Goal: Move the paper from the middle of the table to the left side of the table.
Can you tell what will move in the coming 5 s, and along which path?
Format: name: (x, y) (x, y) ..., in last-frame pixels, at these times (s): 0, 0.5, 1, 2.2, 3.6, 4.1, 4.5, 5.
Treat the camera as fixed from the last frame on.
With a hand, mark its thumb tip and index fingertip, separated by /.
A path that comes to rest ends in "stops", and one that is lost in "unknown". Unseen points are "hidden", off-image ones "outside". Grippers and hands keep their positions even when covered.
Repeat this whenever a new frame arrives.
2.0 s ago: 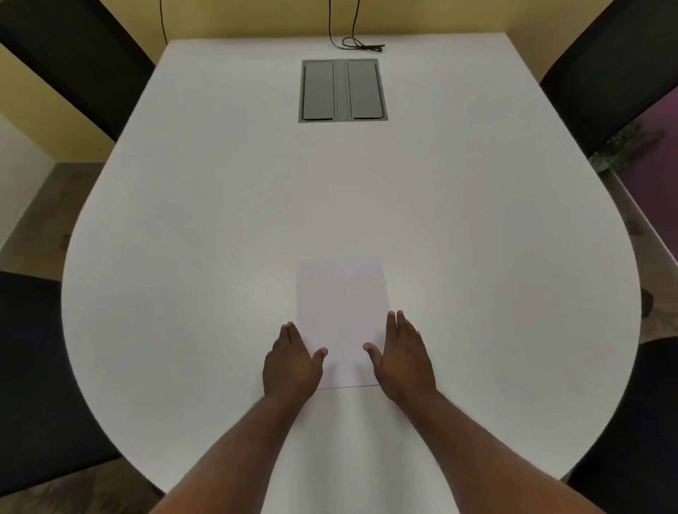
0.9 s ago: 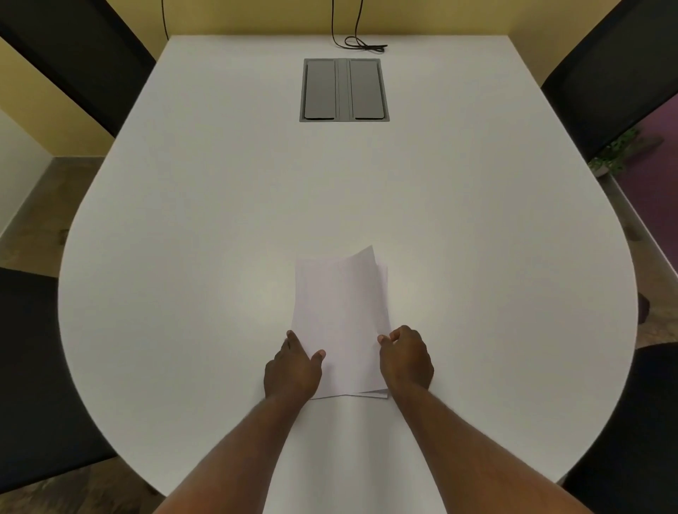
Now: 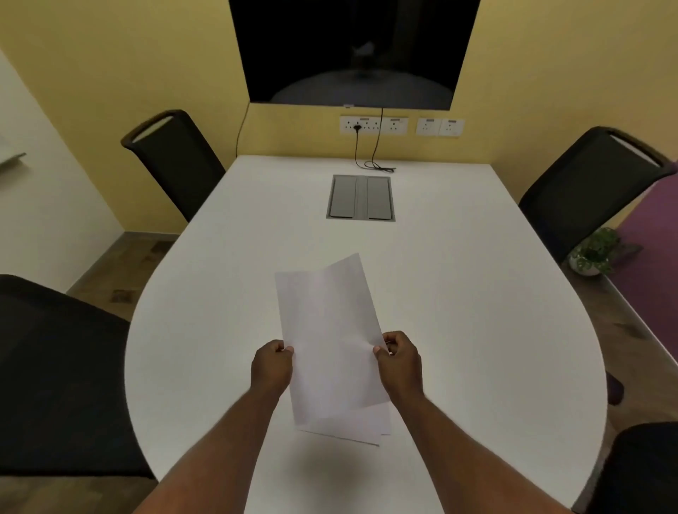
white paper sheet: (333, 341) (267, 316) (123, 273) (26, 191) (165, 111) (213, 126) (235, 155) (247, 184)
left hand: (286, 352)/(292, 360) (207, 329)/(219, 333) (45, 281)/(58, 284) outside (151, 100)/(157, 105) (211, 117)/(209, 120) (238, 147)/(238, 148) (252, 176)/(252, 176)
right hand: (377, 350)/(378, 344) (318, 315)/(319, 324) (197, 291)/(192, 291) (79, 222)/(70, 223) (177, 146)/(173, 145) (213, 156)/(209, 153) (228, 177)/(227, 174) (239, 199)/(240, 200)

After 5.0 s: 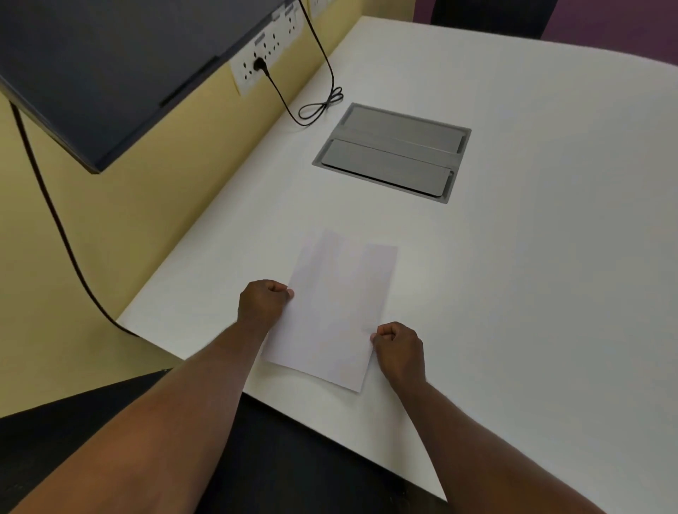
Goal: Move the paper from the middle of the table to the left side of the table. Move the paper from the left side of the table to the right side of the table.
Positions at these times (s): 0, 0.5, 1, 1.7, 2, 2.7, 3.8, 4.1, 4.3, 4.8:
white paper sheet: (334, 308) (345, 319) stops
left hand: (292, 292)/(288, 294) (305, 298)/(301, 294) (305, 308)/(296, 298) (303, 298)/(299, 288) (311, 293)/(294, 275) (377, 333)/(337, 290) outside unknown
right hand: (376, 337)/(375, 336) (387, 349)/(387, 349) (387, 348)/(390, 348) (384, 342)/(397, 313) (400, 337)/(423, 300) (533, 377)/(582, 310) unknown

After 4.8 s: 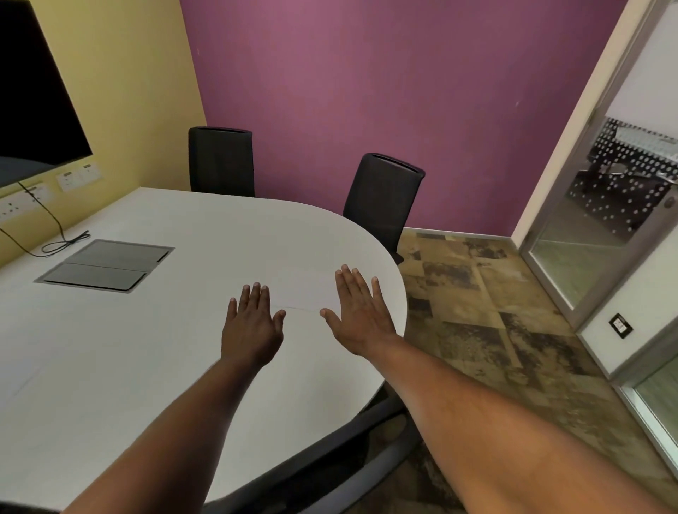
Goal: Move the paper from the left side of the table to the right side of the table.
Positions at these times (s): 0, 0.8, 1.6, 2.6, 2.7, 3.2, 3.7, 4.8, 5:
white paper sheet: (307, 290) (307, 290) (307, 290) (311, 298) (311, 298) (312, 297) (307, 280) (288, 275) (281, 291)
left hand: (278, 308)/(261, 286) (329, 273)/(310, 263) (337, 271)/(317, 270) (325, 297)/(317, 314) (324, 297)/(316, 314) (324, 298)/(317, 313) (316, 288)/(307, 302) (283, 281)/(280, 288) (271, 300)/(268, 307)
right hand: (325, 306)/(341, 270) (366, 262)/(366, 239) (353, 245)/(344, 230) (330, 278)/(324, 268) (331, 278)/(324, 269) (330, 275)/(327, 274) (325, 255)/(326, 254) (313, 262)/(318, 260) (311, 277)/(316, 275)

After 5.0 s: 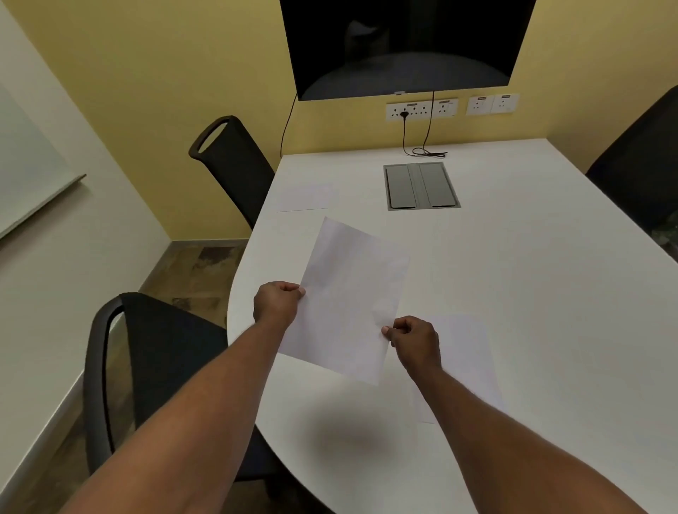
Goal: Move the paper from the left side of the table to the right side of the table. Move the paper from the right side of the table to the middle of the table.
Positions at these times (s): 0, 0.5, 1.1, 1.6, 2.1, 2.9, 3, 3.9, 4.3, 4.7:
white paper sheet: (345, 301) (298, 310) (297, 318) (314, 337) (314, 347) stops
left hand: (301, 289)/(298, 291) (260, 285)/(259, 287) (268, 290)/(267, 291) (294, 308)/(294, 308) (296, 321)/(293, 321) (294, 310)/(290, 306) (292, 305)/(287, 302) (339, 343)/(334, 340) (402, 400)/(391, 397) (429, 390)/(413, 386)
right hand: (385, 331)/(391, 337) (320, 352)/(325, 362) (312, 355)/(315, 366) (316, 367)/(317, 375) (320, 375)/(324, 380) (324, 364)/(336, 374) (324, 359)/(337, 369) (385, 401)/(401, 409) (482, 461)/(500, 469) (521, 430)/(537, 435)

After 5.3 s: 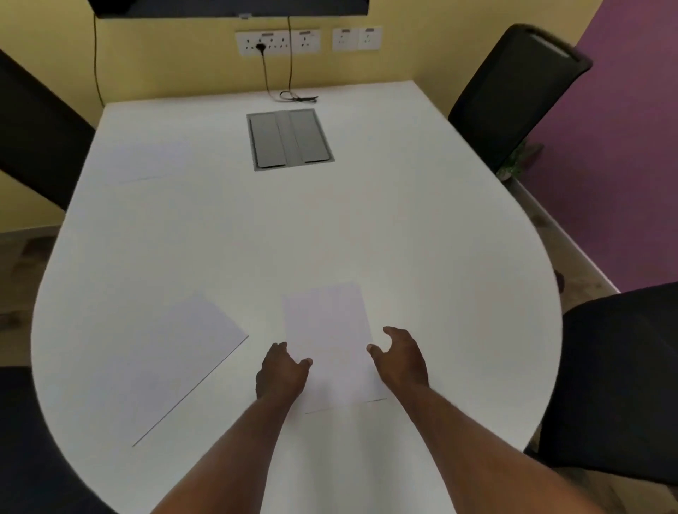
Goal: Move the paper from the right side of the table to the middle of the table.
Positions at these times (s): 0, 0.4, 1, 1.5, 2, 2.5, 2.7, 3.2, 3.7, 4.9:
white paper sheet: (333, 346) (333, 346) (334, 347) (330, 328) (322, 321) (386, 364) (460, 391) (602, 375) (663, 329) (480, 308)
left hand: (308, 357)/(281, 344) (317, 363)/(292, 356) (305, 356)/(291, 353) (300, 341)/(301, 338) (287, 362)/(289, 356) (351, 443)/(353, 449) (434, 489)/(430, 496) (603, 475)/(611, 497) outside (491, 332)/(491, 341)
right hand: (370, 345)/(385, 329) (366, 349)/(377, 335) (366, 352)/(375, 338) (372, 330)/(374, 310) (368, 318)/(365, 307) (451, 340)/(456, 333) (543, 360)/(555, 356) outside outside (498, 273)/(501, 264)

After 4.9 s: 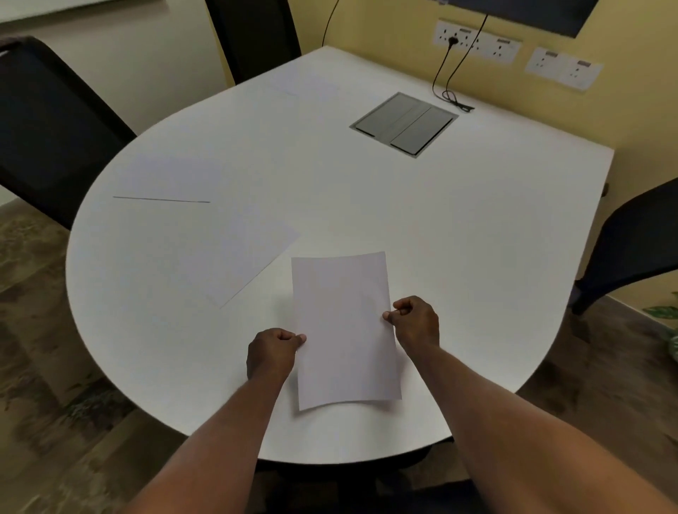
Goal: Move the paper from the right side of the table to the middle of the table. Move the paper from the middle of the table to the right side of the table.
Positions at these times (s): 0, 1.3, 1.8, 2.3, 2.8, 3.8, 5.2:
white paper sheet: (344, 331) (352, 347) stops
left hand: (304, 335)/(298, 344) (307, 348)/(289, 317) (268, 358)/(247, 306) (126, 365)/(118, 294) outside (171, 223)/(179, 198) (218, 228)/(209, 229)
right hand: (385, 316)/(394, 310) (392, 331)/(407, 303) (387, 339)/(410, 295) (317, 349)/(361, 299) (184, 324)/(229, 272) (226, 244)/(258, 228) (229, 250)/(262, 241)

